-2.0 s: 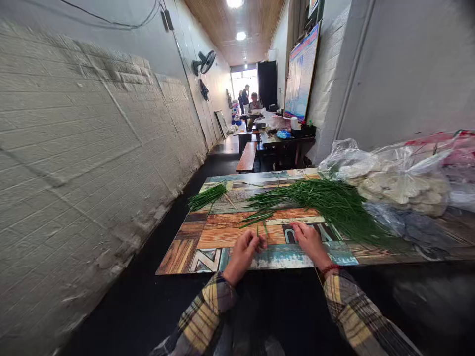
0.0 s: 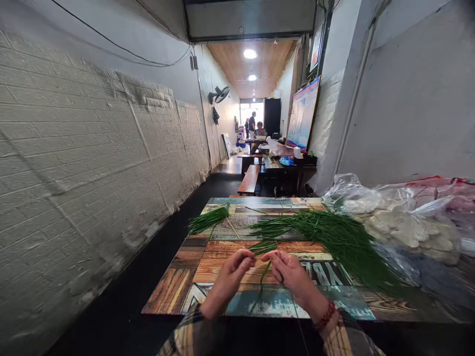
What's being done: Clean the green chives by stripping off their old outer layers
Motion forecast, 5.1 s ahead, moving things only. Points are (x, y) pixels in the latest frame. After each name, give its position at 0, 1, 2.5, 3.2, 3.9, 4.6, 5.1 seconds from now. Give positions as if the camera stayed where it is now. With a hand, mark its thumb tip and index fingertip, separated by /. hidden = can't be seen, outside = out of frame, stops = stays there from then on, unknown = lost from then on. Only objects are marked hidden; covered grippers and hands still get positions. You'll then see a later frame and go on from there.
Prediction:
green chive strands: (264, 274) (261, 235) (262, 239) (261, 240) (261, 240) (253, 237) (252, 232)
thin bamboo skewer: (292, 299) (281, 251) hidden hidden hidden hidden hidden
left hand: (252, 258)/(254, 260) (262, 230)/(259, 236) (262, 234)/(260, 239) (260, 237)/(261, 241) (259, 238)/(260, 241) (256, 235)/(257, 237) (254, 233)/(255, 236)
right hand: (271, 252)/(265, 261) (270, 232)/(266, 231) (261, 243)/(259, 236) (263, 243)/(260, 238) (262, 244)/(259, 237) (267, 185)/(266, 185) (258, 224)/(254, 222)

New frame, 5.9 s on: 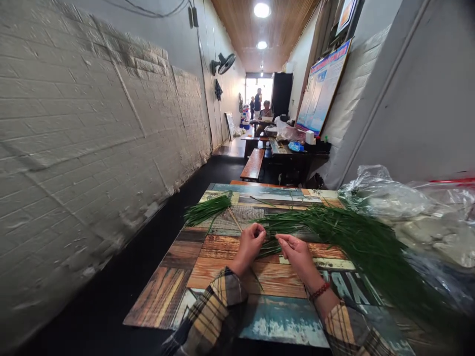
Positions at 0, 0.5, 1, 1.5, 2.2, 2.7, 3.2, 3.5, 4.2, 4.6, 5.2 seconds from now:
green chive strands: (258, 240) (263, 249) (263, 247) (263, 244) (264, 244) stops
right hand: (278, 237)/(274, 236) (276, 243)/(269, 237) (275, 244)/(268, 237) (273, 243)/(265, 239) (273, 243)/(265, 239) (273, 243)/(266, 240) (275, 244)/(269, 239) (275, 244)/(268, 239) (273, 244)/(267, 244) (273, 243)/(268, 244) (273, 242)/(271, 249)

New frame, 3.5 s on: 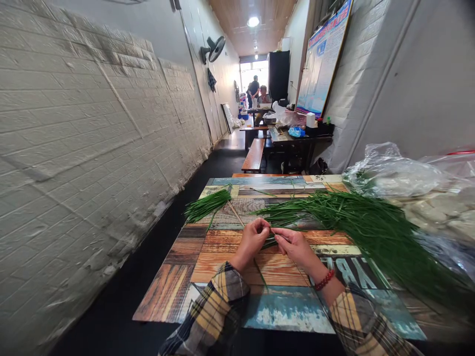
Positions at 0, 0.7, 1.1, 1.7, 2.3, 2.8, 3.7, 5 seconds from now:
green chive strands: (264, 240) (265, 237) (264, 236) (266, 237) (272, 236) (273, 231) (284, 239) (280, 234)
thin bamboo skewer: hidden hidden hidden (284, 248) (289, 252) (295, 252) (309, 257) (301, 250)
left hand: (268, 227)/(269, 229) (267, 229)/(269, 231) (267, 229)/(268, 232) (267, 229)/(268, 234) (272, 233)/(274, 237) (269, 226)/(270, 229) (275, 241)/(276, 243) (282, 233)/(278, 236)
right hand: (275, 235)/(268, 230) (272, 235)/(266, 235) (272, 234)/(267, 235) (272, 233)/(271, 240) (274, 231)/(276, 241) (279, 232)/(278, 229) (292, 235)/(293, 235) (288, 231)/(284, 229)

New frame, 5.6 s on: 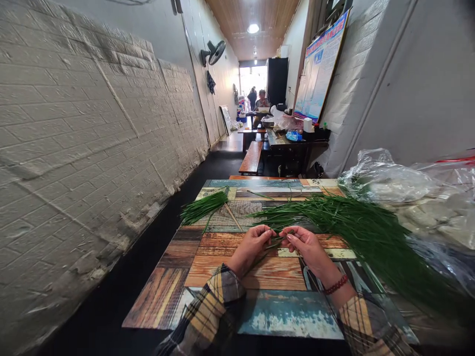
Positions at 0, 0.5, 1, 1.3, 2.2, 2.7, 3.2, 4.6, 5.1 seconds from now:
green chive strands: (276, 238) (275, 238) (273, 239) (273, 239) (273, 240) (273, 236) (274, 237) (276, 237) (288, 228)
thin bamboo skewer: (298, 255) (296, 257) (293, 256) (292, 257) (290, 257) (291, 254) (291, 254) (291, 255) (313, 247)
left hand: (276, 232)/(276, 238) (276, 232)/(275, 233) (275, 232)/(272, 235) (275, 233)/(273, 235) (270, 236)/(273, 238) (269, 237)/(272, 239) (271, 238)/(274, 241) (280, 238)/(277, 246) (263, 226)/(266, 226)
right hand: (287, 236)/(283, 233) (280, 240)/(277, 237) (277, 241)/(273, 237) (277, 241)/(273, 237) (275, 241)/(274, 239) (276, 240)/(274, 226) (276, 240)/(274, 232) (275, 240)/(275, 237) (305, 228)/(304, 228)

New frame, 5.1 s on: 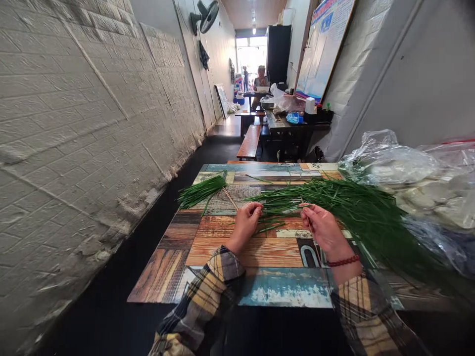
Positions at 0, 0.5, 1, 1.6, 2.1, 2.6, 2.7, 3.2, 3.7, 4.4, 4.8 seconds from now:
green chive strands: (286, 210) (276, 243) (273, 242) (271, 240) (271, 240) (271, 240) (271, 239) (271, 239) (271, 240) (277, 237) (277, 235)
thin bamboo skewer: (310, 227) (305, 240) (302, 239) (295, 242) (295, 241) (296, 242) (296, 241) (296, 241) (294, 241) (307, 238) (306, 240)
left hand: (260, 208)/(264, 209) (272, 230)/(273, 230) (267, 217)/(269, 221) (274, 214)/(273, 217) (274, 215)/(274, 216) (274, 215)/(273, 216) (274, 215)/(273, 215) (271, 215)/(274, 217) (273, 217)/(274, 221) (268, 213)/(272, 214) (272, 222)/(274, 223)
right hand: (303, 210)/(302, 209) (291, 220)/(288, 220) (287, 219)/(286, 220) (279, 224)/(273, 219) (278, 224)/(272, 219) (279, 225)/(272, 219) (279, 225)/(271, 219) (279, 225)/(272, 219) (279, 224)/(276, 208) (293, 212)/(291, 210) (292, 214)/(288, 213)

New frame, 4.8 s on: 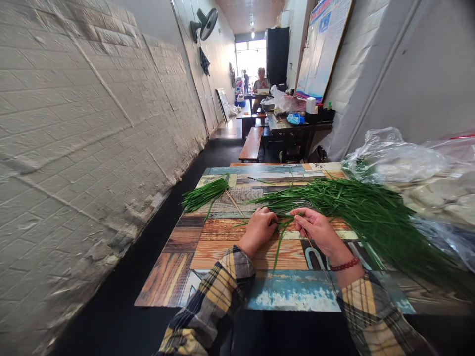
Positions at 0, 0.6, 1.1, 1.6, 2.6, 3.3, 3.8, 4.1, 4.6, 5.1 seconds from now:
green chive strands: (281, 237) (278, 236) (278, 237) (276, 237) (276, 236) (277, 236) (277, 235) (278, 236) (280, 225) (281, 222)
left hand: (275, 224)/(277, 225) (277, 210)/(275, 212) (283, 217)/(278, 217) (281, 213)/(278, 215) (283, 213)/(279, 215) (282, 214)/(279, 215) (281, 215)/(280, 218) (284, 219)/(284, 222) (285, 218)/(284, 227) (284, 215)/(279, 223)
right hand: (295, 216)/(291, 215) (289, 219)/(285, 217) (286, 220)/(281, 217) (285, 222)/(278, 217) (284, 222)/(278, 216) (283, 222)/(278, 217) (284, 221)/(281, 208) (285, 219)/(282, 207) (284, 219)/(281, 208) (282, 222)/(283, 222)

